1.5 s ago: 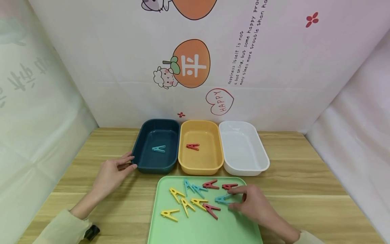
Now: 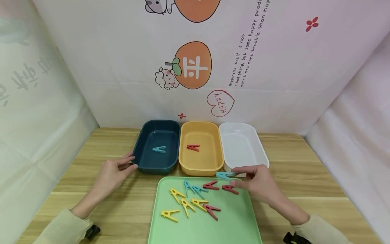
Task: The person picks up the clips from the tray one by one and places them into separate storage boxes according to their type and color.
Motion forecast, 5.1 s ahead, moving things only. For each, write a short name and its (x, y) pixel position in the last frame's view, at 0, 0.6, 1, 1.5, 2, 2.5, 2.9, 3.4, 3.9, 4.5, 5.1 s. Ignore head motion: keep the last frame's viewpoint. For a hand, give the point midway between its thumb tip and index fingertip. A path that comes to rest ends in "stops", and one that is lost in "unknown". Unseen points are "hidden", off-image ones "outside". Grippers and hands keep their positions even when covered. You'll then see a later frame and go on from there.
light blue clip: (224, 176) (215, 159) (205, 150) (190, 139) (175, 136) (164, 136) (161, 135) (158, 135) (162, 139) stops
right hand: (234, 178) (225, 161) (215, 152) (200, 141) (186, 136) (174, 136) (169, 135) (167, 135) (165, 134) (174, 139) (195, 160)

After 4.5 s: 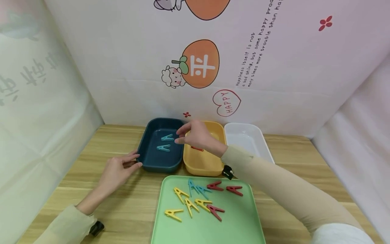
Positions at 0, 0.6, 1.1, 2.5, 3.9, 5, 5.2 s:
red clip: (215, 211) (215, 211) (215, 211) (215, 211) (220, 208) (225, 208) (226, 207)
right hand: (180, 138) (201, 160) (217, 173) (223, 206) (227, 214) (233, 213) (234, 212)

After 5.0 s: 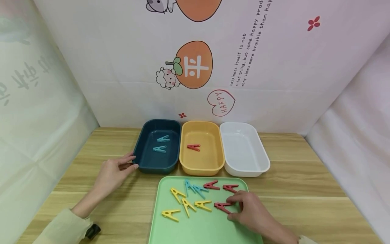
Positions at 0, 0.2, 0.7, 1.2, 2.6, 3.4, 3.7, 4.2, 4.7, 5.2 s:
red clip: (222, 207) (222, 206) (222, 206) (224, 206) (227, 187) (217, 153) (212, 145) (205, 143) (200, 143) (195, 145)
right hand: (230, 211) (230, 211) (231, 210) (232, 208) (235, 189) (227, 155) (221, 148) (214, 144) (208, 144) (202, 146)

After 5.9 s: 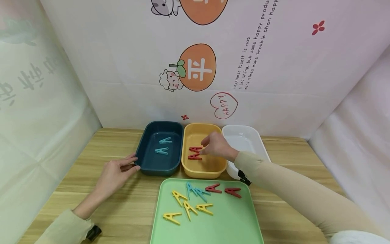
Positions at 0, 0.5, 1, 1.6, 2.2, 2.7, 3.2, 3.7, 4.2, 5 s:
yellow clip: (204, 207) (204, 207) (204, 207) (204, 207) (204, 207) (204, 207) (204, 207) (204, 207) (215, 208) (219, 208)
right hand: (204, 149) (208, 155) (219, 169) (227, 186) (230, 198) (227, 207) (217, 207) (211, 212) (223, 212) (228, 211)

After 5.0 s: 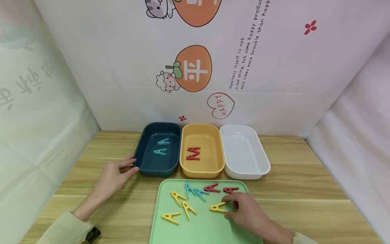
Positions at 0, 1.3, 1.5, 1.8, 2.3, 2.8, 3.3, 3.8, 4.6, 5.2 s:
yellow clip: (218, 207) (226, 194) (229, 189) (232, 181) (241, 169) (249, 156) (243, 147) (240, 145) (235, 154) (235, 154)
right hand: (226, 210) (235, 195) (237, 190) (242, 183) (251, 171) (258, 158) (252, 149) (248, 146) (246, 147) (247, 164)

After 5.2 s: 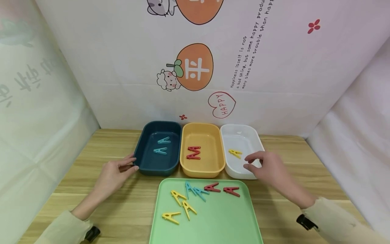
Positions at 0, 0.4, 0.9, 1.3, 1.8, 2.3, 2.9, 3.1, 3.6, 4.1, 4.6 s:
right hand: (248, 164) (246, 180) (240, 189) (238, 190) (238, 191) (235, 197) (237, 198) (237, 198) (240, 197) (242, 197) (244, 195)

